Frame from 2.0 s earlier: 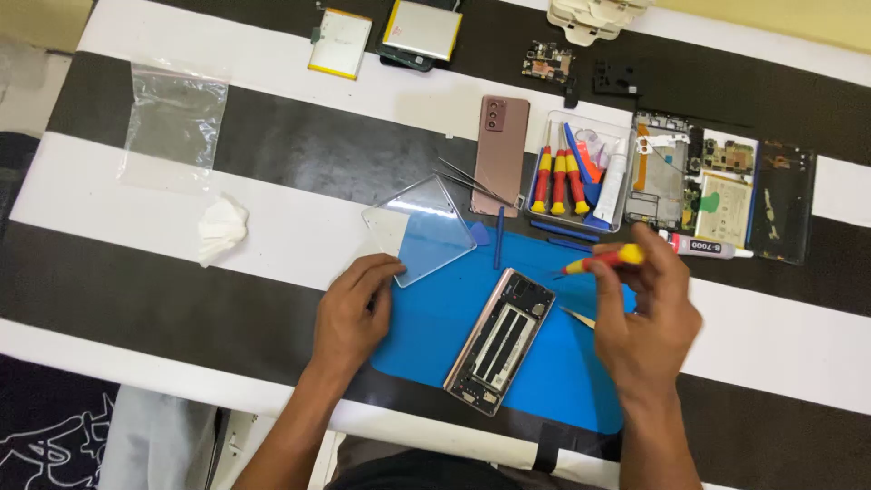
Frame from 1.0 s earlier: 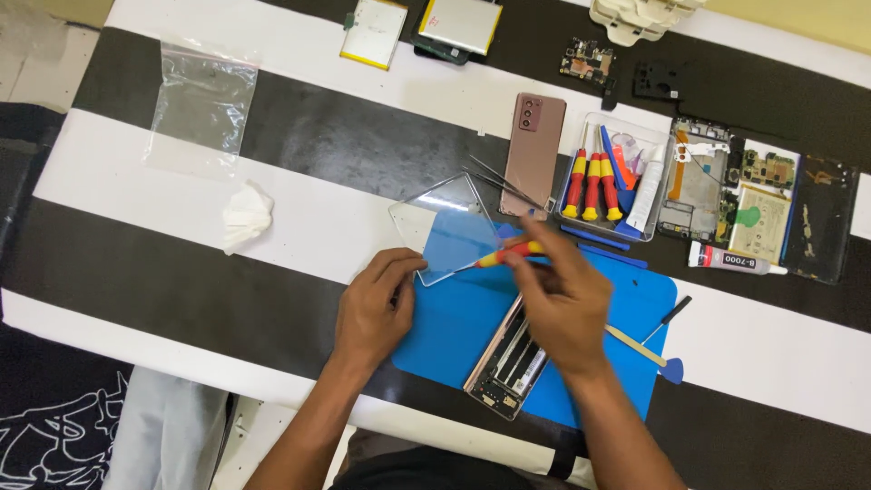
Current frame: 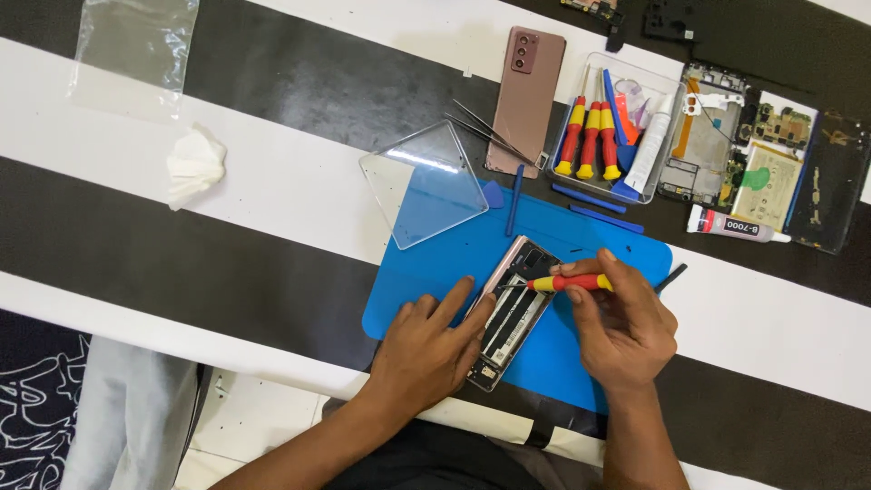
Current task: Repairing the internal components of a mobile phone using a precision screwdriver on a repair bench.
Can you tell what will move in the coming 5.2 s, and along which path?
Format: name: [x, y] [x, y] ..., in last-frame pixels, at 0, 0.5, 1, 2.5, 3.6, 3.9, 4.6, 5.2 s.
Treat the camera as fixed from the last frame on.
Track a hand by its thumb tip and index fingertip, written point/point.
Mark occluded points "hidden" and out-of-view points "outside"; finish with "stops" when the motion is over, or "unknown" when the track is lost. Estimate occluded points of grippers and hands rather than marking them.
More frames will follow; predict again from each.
red and yellow precision screwdriver: [569, 283] [578, 275] [591, 281] [625, 312] [621, 324] [628, 324] [614, 316] [563, 307]
left hand: [478, 331]/[492, 295] [480, 334]/[490, 297] [501, 300]/[496, 296] [512, 286]/[527, 295] [510, 287]/[521, 284] [512, 288]/[522, 286] [481, 316]/[496, 297] [478, 330]/[494, 295]
right hand: [571, 289]/[602, 253] [585, 280]/[615, 244] [603, 287]/[634, 248] [643, 325]/[698, 311] [634, 335]/[684, 331] [644, 338]/[690, 325] [622, 330]/[658, 311] [567, 323]/[589, 305]

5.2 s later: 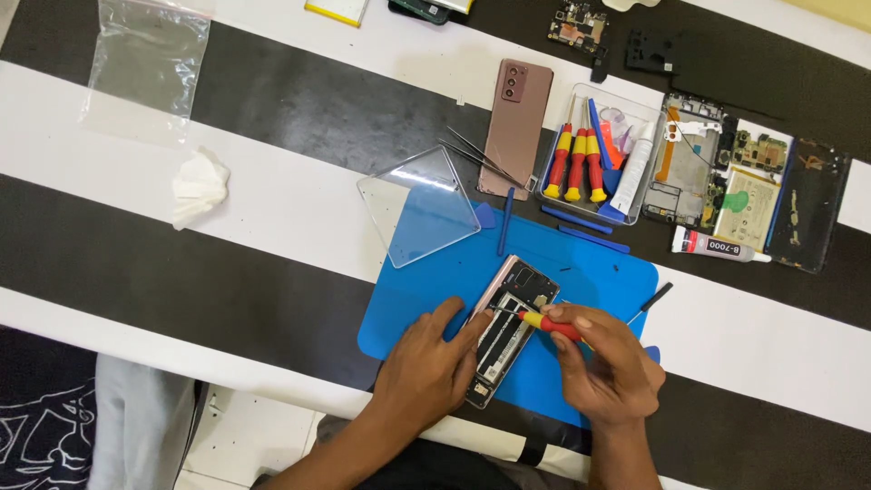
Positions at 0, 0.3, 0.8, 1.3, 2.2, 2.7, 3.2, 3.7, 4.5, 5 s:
red and yellow precision screwdriver: [551, 324] [548, 323] [544, 325] [528, 308] [530, 312] [527, 317] [525, 318] [525, 313] [527, 318] [523, 326]
right hand: [556, 339]/[576, 322] [552, 339]/[571, 321] [546, 341]/[558, 331] [552, 310]/[540, 282] [523, 323]/[549, 313] [519, 330]/[544, 323] [526, 323]/[541, 320] [511, 331]/[548, 318] [530, 317]/[540, 319] [527, 328]/[535, 330]

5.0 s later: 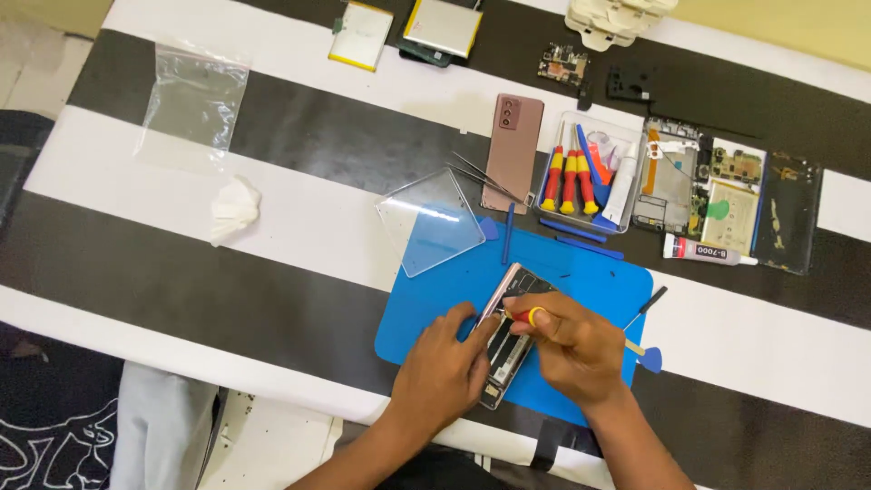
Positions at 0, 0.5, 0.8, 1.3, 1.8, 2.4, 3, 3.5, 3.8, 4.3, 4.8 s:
red and yellow precision screwdriver: [524, 316] [493, 270] [437, 246] [443, 245] [560, 282] [553, 303] [538, 311] [535, 317] [538, 314] [538, 316] [526, 347]
left hand: [480, 348]/[494, 316] [479, 352]/[496, 316] [478, 355]/[484, 337] [478, 353]/[488, 330] [467, 336]/[476, 309] [467, 338]/[479, 312] [468, 361]/[471, 321] stops
right hand: [529, 321]/[534, 314] [485, 284]/[499, 268] [426, 255]/[456, 255] [433, 250]/[447, 240] [568, 281]/[615, 286] [564, 292]/[597, 284] [548, 300]/[579, 300] [544, 307]/[582, 312] [546, 306]/[581, 312] [546, 307]/[583, 312] [521, 361]/[559, 343]

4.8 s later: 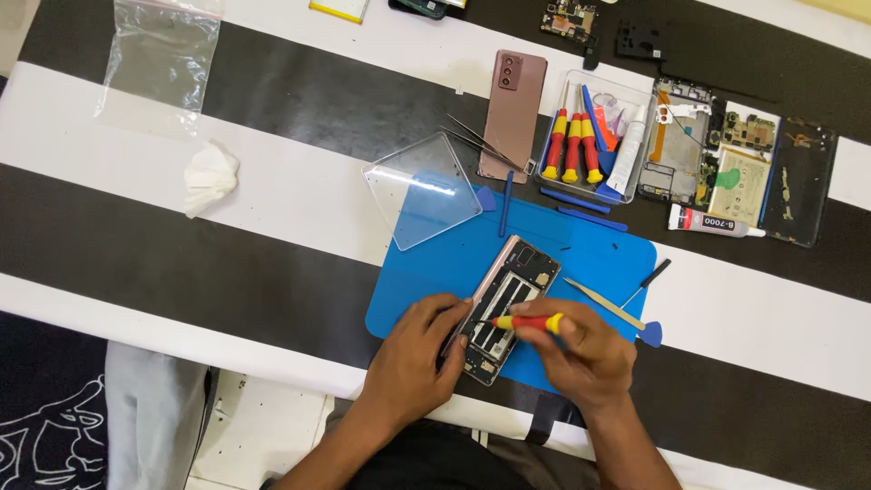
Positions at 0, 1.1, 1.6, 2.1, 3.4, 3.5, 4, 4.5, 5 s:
red and yellow precision screwdriver: [525, 323] [522, 311] [517, 311] [510, 334] [505, 331] [501, 323] [497, 320] [501, 326] [509, 326]
right hand: [519, 337]/[562, 318] [513, 327]/[546, 296] [510, 327]/[537, 295] [505, 344]/[515, 337] [506, 336]/[513, 332] [484, 353]/[514, 325] [503, 328]/[505, 321] [503, 328]/[504, 327] [511, 329]/[514, 330]

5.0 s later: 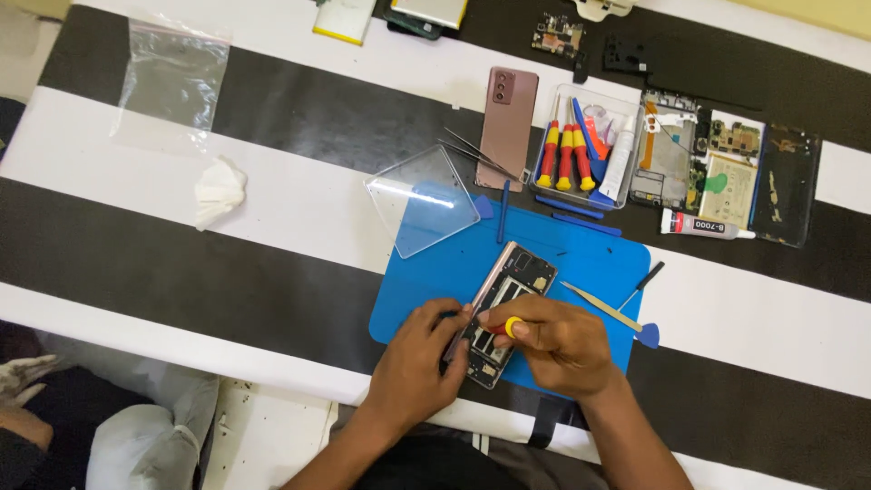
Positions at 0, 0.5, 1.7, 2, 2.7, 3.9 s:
red and yellow precision screwdriver: [506, 327] [494, 327] [504, 333] [622, 363] [618, 381] [636, 315]
left hand: [466, 341]/[472, 307] [454, 361]/[474, 312] [455, 367]/[473, 311] [441, 349]/[494, 287] [453, 310]/[508, 285] [514, 365]/[527, 307]
right hand: [509, 330]/[510, 329] [488, 346]/[499, 330] [504, 335]/[517, 340] [632, 358]/[672, 348] [631, 376]/[653, 361] [633, 321]/[686, 326]

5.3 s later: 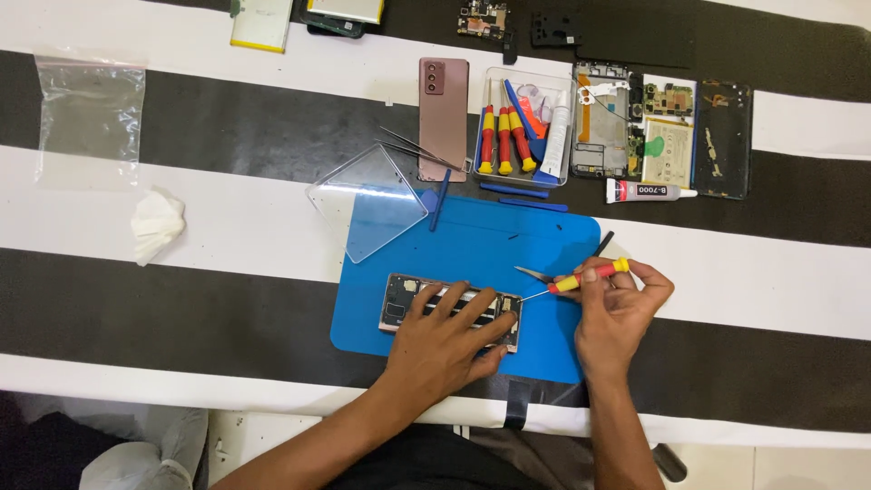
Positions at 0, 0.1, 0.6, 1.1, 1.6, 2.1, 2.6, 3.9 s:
red and yellow precision screwdriver: [587, 276] [586, 275] [579, 270] [581, 289] [579, 290] [580, 284] [579, 288] [574, 297]
right hand: [589, 273]/[628, 266] [587, 272]/[627, 266] [584, 264]/[620, 260] [577, 288]/[622, 292] [577, 289]/[621, 295] [578, 284]/[620, 287] [579, 286]/[621, 291] [571, 295]/[611, 309]

